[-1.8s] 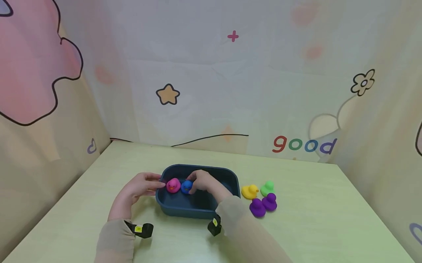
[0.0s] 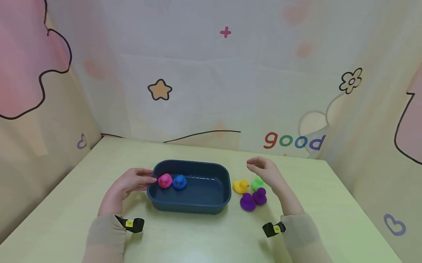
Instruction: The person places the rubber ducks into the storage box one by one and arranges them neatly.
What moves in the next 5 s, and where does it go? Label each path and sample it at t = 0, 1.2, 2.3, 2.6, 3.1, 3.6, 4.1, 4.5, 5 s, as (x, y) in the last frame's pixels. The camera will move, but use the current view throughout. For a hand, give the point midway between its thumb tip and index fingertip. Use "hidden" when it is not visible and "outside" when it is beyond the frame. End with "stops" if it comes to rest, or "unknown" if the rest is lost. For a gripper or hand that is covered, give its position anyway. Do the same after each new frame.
purple rubber duck: (260, 197) (260, 196) (263, 195) (266, 192) (268, 192) (267, 196) stops
right hand: (247, 161) (259, 187) (263, 188) (265, 186) (269, 188) (268, 192) (269, 186) (269, 183) (269, 186)

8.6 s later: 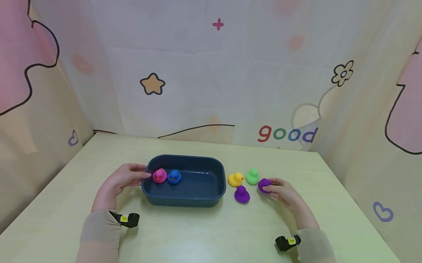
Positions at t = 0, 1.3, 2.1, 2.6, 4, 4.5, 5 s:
purple rubber duck: (264, 186) (249, 166) (221, 158) (204, 162) (190, 174) stops
right hand: (263, 181) (248, 161) (222, 154) (205, 157) (190, 170) (190, 172) (193, 172)

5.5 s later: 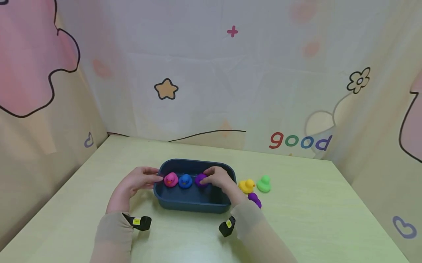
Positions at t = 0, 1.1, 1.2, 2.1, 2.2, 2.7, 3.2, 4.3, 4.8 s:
right hand: (205, 174) (233, 157) (238, 157) (263, 164) (264, 166) (266, 170) (265, 174) (263, 174) (267, 175)

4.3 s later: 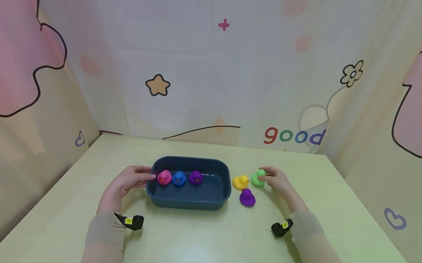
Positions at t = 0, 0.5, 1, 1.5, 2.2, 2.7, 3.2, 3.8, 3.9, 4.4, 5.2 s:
green rubber duck: (259, 178) (262, 177) (264, 180) (263, 185) (263, 188) (263, 188) (263, 188) (263, 188) (263, 188) (263, 187) (264, 180)
right hand: (257, 169) (261, 170) (263, 175) (263, 180) (263, 179) (262, 171) (262, 177) (261, 180) (261, 181) (262, 182) (261, 175)

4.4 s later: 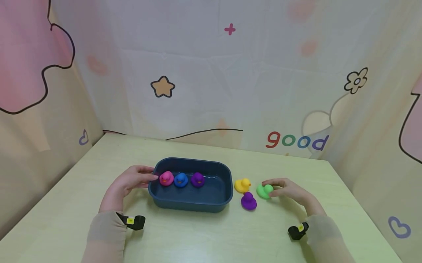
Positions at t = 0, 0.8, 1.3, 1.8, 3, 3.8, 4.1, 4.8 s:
green rubber duck: (265, 191) (266, 184) (266, 189) (266, 191) (266, 191) (266, 191) (266, 191) (274, 184)
right hand: (264, 185) (263, 178) (264, 183) (264, 185) (265, 179) (264, 184) (264, 185) (269, 177)

